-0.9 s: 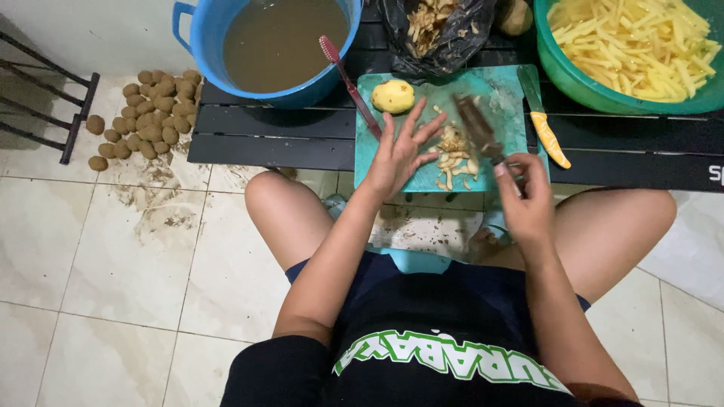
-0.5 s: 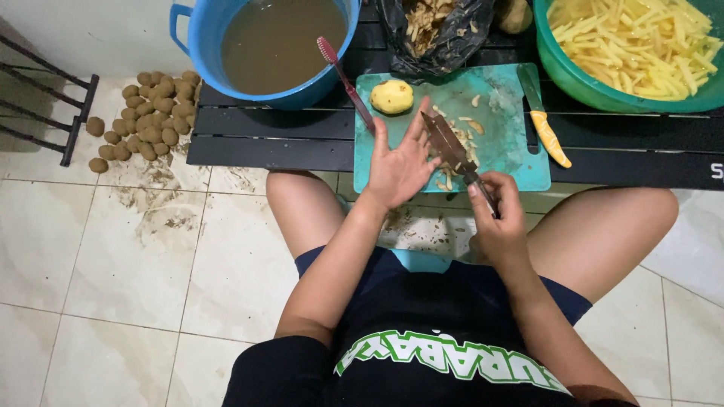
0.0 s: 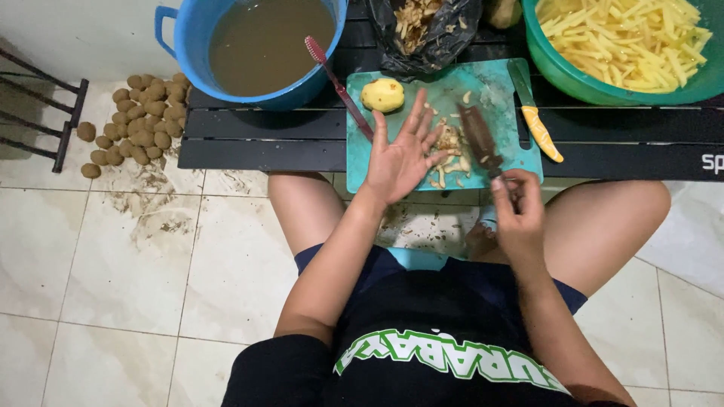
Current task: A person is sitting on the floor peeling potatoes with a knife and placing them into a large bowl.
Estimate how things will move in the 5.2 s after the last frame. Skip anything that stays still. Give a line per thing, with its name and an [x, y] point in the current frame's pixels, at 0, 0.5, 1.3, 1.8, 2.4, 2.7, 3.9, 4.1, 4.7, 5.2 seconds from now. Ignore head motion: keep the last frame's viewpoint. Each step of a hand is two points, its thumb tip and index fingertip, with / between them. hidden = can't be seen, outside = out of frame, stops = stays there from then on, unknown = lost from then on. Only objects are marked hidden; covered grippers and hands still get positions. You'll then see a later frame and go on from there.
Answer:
metal peeler knife: [485, 149] [474, 145] [461, 143] [454, 151] [470, 135] stops
left hand: [370, 108]/[423, 87] [462, 159]/[468, 145] [450, 153]/[444, 146] [452, 156]/[444, 158] [427, 154]/[426, 152] [448, 145]/[447, 132] [470, 143]/[471, 136] [468, 145]/[468, 140] [451, 124]/[451, 115] [456, 116]/[449, 118]
right hand: [499, 184]/[504, 176] [487, 180]/[493, 165] [469, 183]/[482, 164] [462, 186]/[475, 167] [481, 171]/[491, 154] [480, 164]/[490, 153] [474, 166]/[488, 155] stops

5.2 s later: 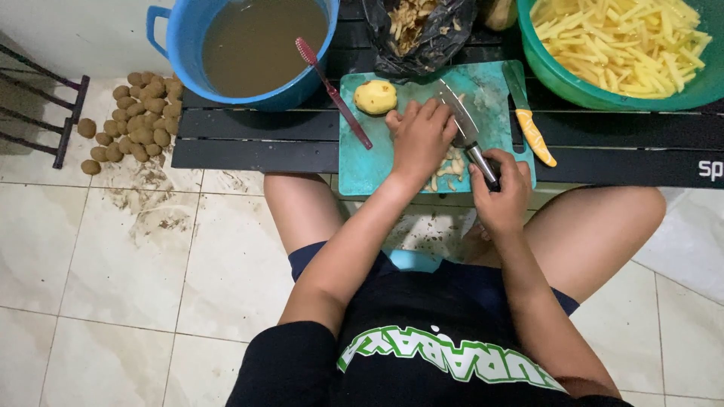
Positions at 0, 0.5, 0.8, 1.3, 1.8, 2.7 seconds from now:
metal peeler knife: [466, 133] [487, 123] [496, 118] [481, 154] [474, 121] [481, 129]
left hand: [455, 114]/[449, 116] [433, 153]/[437, 149] [422, 156]/[420, 155] [412, 140]/[413, 145] [408, 145]/[409, 137] [385, 135]/[387, 122]
right hand: [472, 166]/[486, 157] [487, 157]/[501, 148] [497, 150]/[516, 138] [495, 176]/[501, 162] [494, 141]/[499, 125] [519, 130]/[510, 117]

